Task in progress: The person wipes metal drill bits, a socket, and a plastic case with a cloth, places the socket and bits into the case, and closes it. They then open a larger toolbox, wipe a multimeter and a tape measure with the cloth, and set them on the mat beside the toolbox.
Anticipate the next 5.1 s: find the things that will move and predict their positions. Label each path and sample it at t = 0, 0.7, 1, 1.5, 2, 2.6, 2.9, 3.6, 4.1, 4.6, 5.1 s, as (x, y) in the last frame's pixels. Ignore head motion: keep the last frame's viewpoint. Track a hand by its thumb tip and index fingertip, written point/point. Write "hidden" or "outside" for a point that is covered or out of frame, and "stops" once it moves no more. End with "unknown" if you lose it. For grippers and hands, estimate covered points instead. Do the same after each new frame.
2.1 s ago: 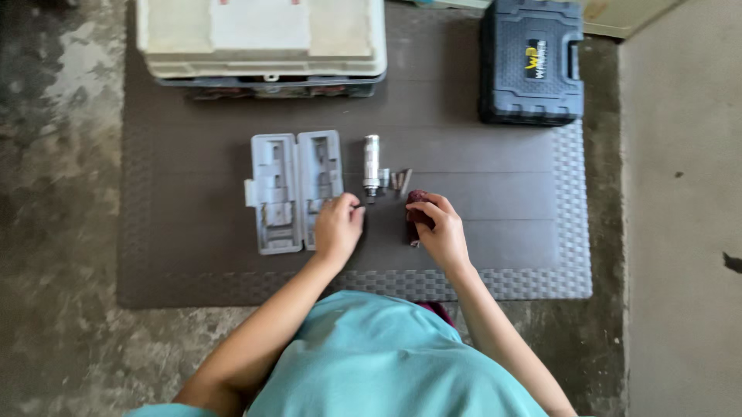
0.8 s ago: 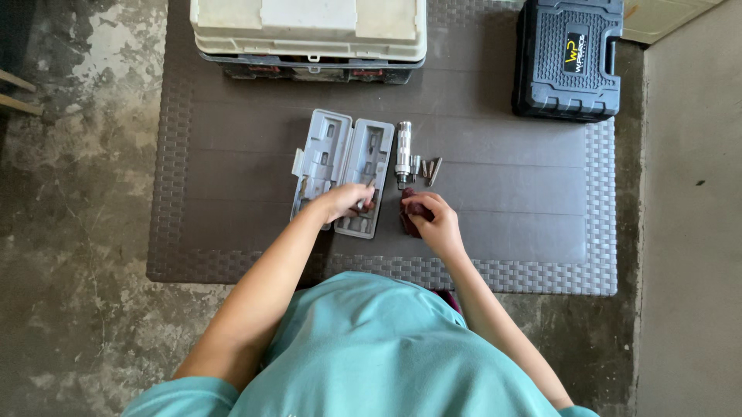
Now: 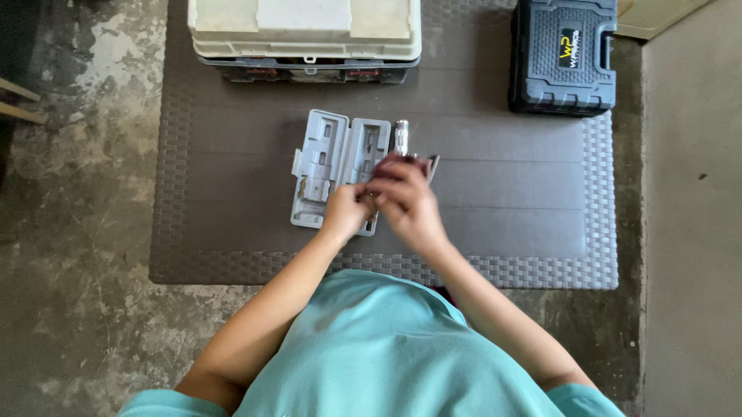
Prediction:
maroon cloth: (397, 169) (421, 158) (424, 175) (414, 169) (400, 176) (400, 164) (418, 192) (495, 229) (459, 226) (366, 177) (366, 168)
small grey hinged plastic case: (341, 173) (341, 173) (341, 173) (341, 173) (341, 173) (341, 173) (341, 173) (341, 173) (341, 173) (328, 199) (326, 199)
long metal bit: (377, 195) (396, 182) (398, 187) (386, 181) (387, 177) (389, 173) (389, 171) (440, 173) stops
left hand: (376, 199)/(381, 194) (396, 193)/(401, 176) (393, 196)/(406, 185) (378, 194)/(392, 183) (380, 201)/(388, 176) (396, 203)/(394, 195) (389, 187)/(391, 182) (442, 179)/(434, 180) (385, 168)/(374, 157) (346, 205)/(323, 185) (360, 223)/(329, 176)
right hand: (386, 197)/(379, 183) (417, 176)/(414, 163) (429, 177)/(428, 161) (412, 188)/(409, 171) (396, 196)/(391, 180) (399, 173)/(399, 158) (422, 178)/(420, 164) (493, 223)/(496, 213) (457, 217)/(456, 207) (362, 190)/(374, 166) (351, 202)/(353, 192)

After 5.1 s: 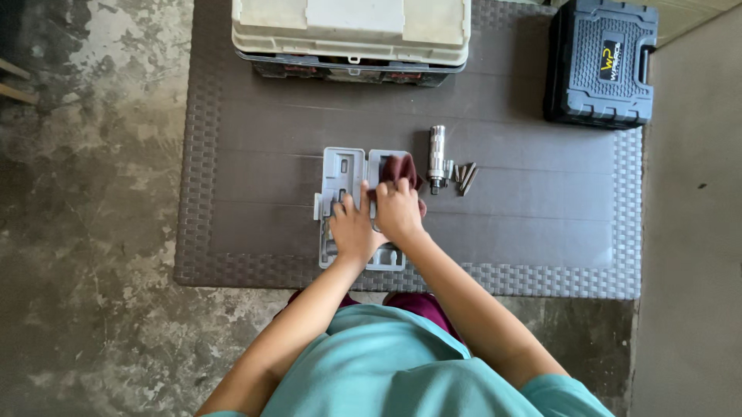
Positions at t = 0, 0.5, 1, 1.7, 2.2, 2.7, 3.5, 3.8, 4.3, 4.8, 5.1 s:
maroon cloth: (400, 176) (382, 171) (387, 171) (389, 167) (395, 166) (389, 200) (385, 194) (394, 184) (364, 220) (389, 172) (380, 206)
small grey hinged plastic case: (364, 210) (370, 208) (371, 211) (369, 209) (371, 206) (371, 203) (363, 218) (356, 231) (355, 229) (352, 211) (353, 203)
left hand: (389, 231)/(362, 183) (388, 236)/(366, 183) (384, 238)/(362, 181) (378, 237)/(372, 175) (384, 233)/(369, 175) (386, 225)/(368, 173) (327, 190)/(318, 196) (332, 196)/(322, 198) (328, 199)/(318, 191) (331, 224)/(322, 217) (330, 220)/(314, 220)
right hand: (382, 211)/(385, 200) (371, 182)/(390, 158) (391, 185)/(392, 166) (400, 179)/(392, 157) (386, 188)/(385, 171) (394, 208)/(394, 189) (393, 220)/(388, 190) (405, 204)/(392, 182) (377, 244)/(354, 222) (387, 200)/(380, 170) (367, 229)/(371, 218)

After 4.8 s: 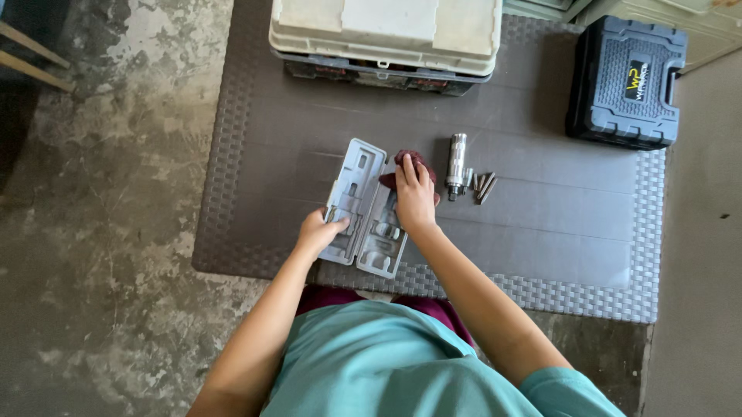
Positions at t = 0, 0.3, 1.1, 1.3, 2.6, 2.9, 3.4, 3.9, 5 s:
maroon cloth: (409, 173) (398, 206) (386, 196) (402, 178) (411, 199) (406, 191) (404, 215) (406, 213) (408, 230)
small grey hinged plastic case: (369, 208) (371, 201) (374, 196) (376, 190) stops
left hand: (347, 220)/(339, 212) (347, 216)/(330, 214) (350, 215)/(328, 209) (354, 207)/(333, 203) (358, 207)/(338, 204) stops
right hand: (405, 200)/(400, 170) (383, 228)/(388, 217) (384, 220)/(399, 201) (401, 190)/(405, 176) (398, 218)/(397, 200) (394, 204)/(399, 173) (397, 251)/(386, 219) (397, 228)/(401, 206) (413, 230)/(416, 211)

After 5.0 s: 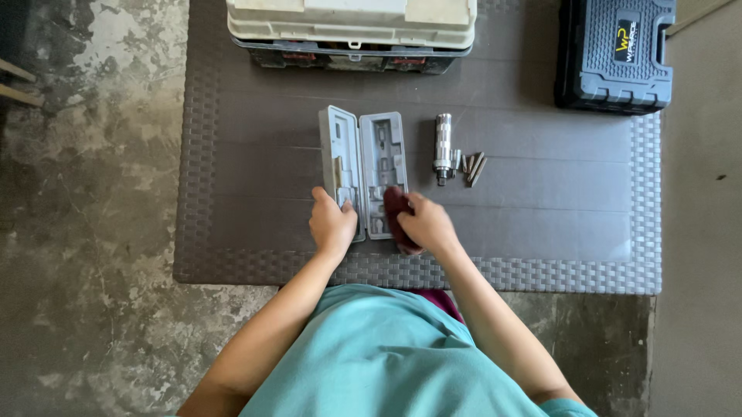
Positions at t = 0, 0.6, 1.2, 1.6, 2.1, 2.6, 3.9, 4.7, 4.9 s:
maroon cloth: (400, 218) (396, 196) (419, 227) (398, 200) (401, 188) (381, 193) (353, 139) (356, 180) (344, 172)
small grey hinged plastic case: (364, 175) (363, 169) (361, 170) (362, 170) (360, 169) (363, 164) (373, 176) (372, 185) (374, 194)
left hand: (349, 200)/(326, 195) (348, 198)/(325, 194) (346, 197)/(324, 192) (349, 197)/(327, 193) (344, 194)/(323, 190) (332, 180)/(335, 181) (327, 175)/(330, 181) (321, 181)/(325, 180) (321, 182)/(325, 181)
right hand: (405, 217)/(407, 198) (388, 230)/(374, 200) (423, 249)/(408, 235) (382, 225)/(385, 200) (411, 178)/(403, 177) (366, 222)/(359, 210) (362, 160)/(348, 138) (348, 198)/(334, 175) (357, 175)/(347, 169)

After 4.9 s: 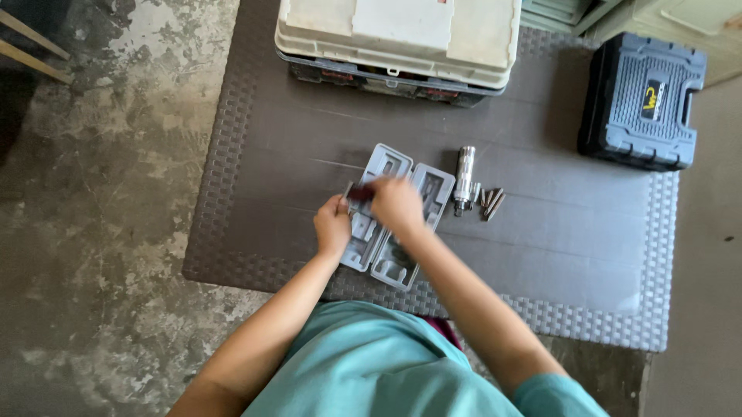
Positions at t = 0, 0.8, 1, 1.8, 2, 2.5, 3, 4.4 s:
maroon cloth: (368, 192) (382, 207) (363, 189) (384, 202) (381, 213) (399, 174) (392, 247) (473, 240)
small grey hinged plastic case: (393, 217) (396, 205) (396, 203) (400, 199) (397, 200) (400, 194) (395, 203) (385, 191)
left hand: (344, 199)/(347, 198) (341, 195)/(346, 192) (342, 200)/(346, 191) (341, 207)/(348, 199) (342, 210)/(348, 202) (345, 197)/(346, 193) (341, 204)/(339, 200) (340, 188)/(333, 182)
right hand: (381, 198)/(371, 190) (373, 217)/(364, 196) (373, 204)/(365, 183) (361, 222)/(353, 198) (362, 238)/(350, 216) (391, 199)/(379, 181) (392, 276)/(373, 260) (480, 251)/(470, 239)

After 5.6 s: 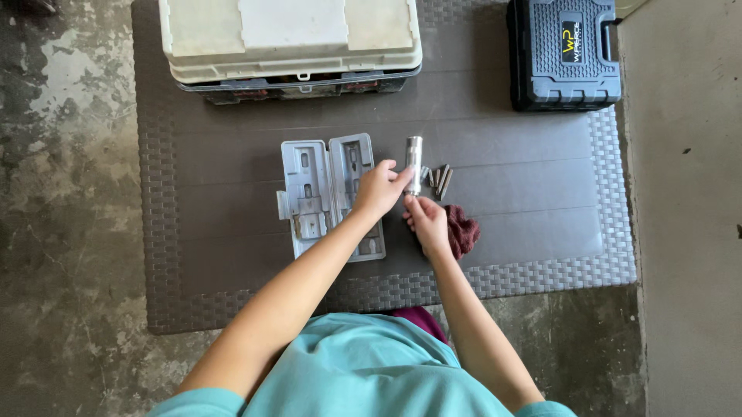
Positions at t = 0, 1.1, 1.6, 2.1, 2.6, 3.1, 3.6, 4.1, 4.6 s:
silver cylindrical impact driver: (413, 167) (315, 191) (310, 197) (313, 199) (314, 192) (353, 182) (350, 172) stops
metal socket bit holder: (424, 175) (375, 217) (366, 224) (371, 223) (368, 225) (362, 220) stops
left hand: (412, 171)/(393, 162) (325, 180)/(320, 180) (322, 189)/(316, 188) (324, 192)/(318, 186) (330, 188)/(320, 184) (369, 180)/(351, 189) (355, 186)/(348, 173) (353, 207)/(353, 152) (346, 211)/(367, 190)
right hand: (409, 198)/(403, 203) (364, 225)/(371, 207) (350, 232)/(359, 215) (355, 226)/(370, 215) (354, 226)/(363, 217) (352, 221)/(362, 230) (361, 231)/(369, 219) (355, 223)/(365, 211) (362, 222)/(370, 215)

